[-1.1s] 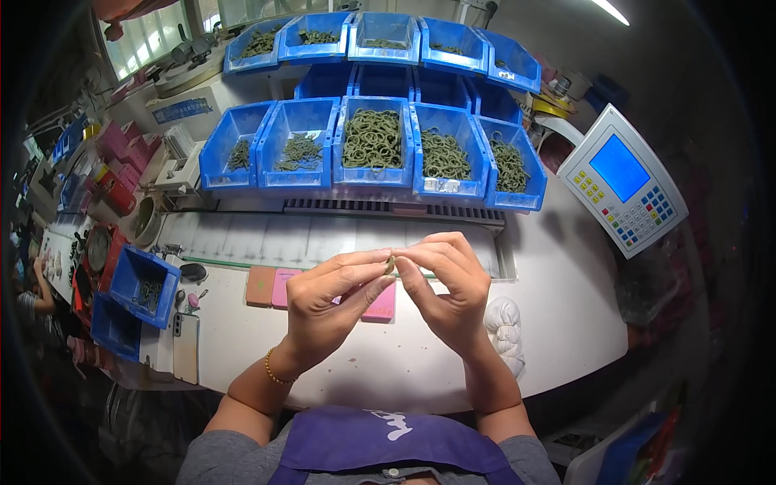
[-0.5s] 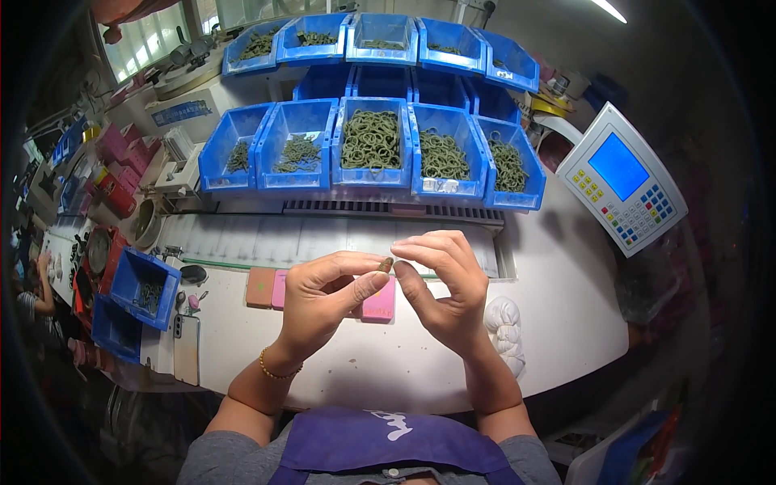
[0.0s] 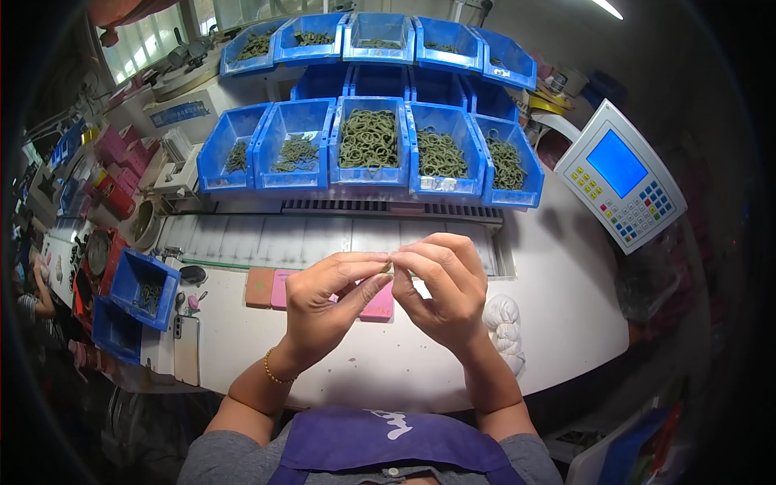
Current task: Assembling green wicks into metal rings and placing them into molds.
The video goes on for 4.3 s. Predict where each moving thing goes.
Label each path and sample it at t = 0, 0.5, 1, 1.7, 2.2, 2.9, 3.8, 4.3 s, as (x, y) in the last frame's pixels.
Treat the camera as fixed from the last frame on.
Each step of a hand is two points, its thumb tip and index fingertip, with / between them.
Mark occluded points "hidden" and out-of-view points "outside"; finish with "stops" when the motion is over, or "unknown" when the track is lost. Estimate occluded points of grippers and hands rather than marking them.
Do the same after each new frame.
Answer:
small green ring: (388, 267) (382, 267) (383, 265) (373, 229) hidden hidden hidden hidden
pink rubber mold: (377, 301) (377, 301) (377, 301) (377, 301) (378, 296) (386, 347) (377, 348) (384, 347)
left hand: (382, 282)/(385, 267) (371, 272)/(378, 264) (382, 277)/(384, 270) (369, 239)/(365, 234) (364, 268)/(359, 255) (404, 370)/(385, 327) (385, 364)/(375, 327) (372, 357)/(365, 325)
right hand: (400, 266)/(400, 254) (416, 255)/(415, 245) (395, 270)/(397, 254) (410, 261)/(412, 256) (376, 318)/(383, 268) (374, 376)/(394, 325) (396, 335)/(393, 310) (417, 338)/(418, 323)

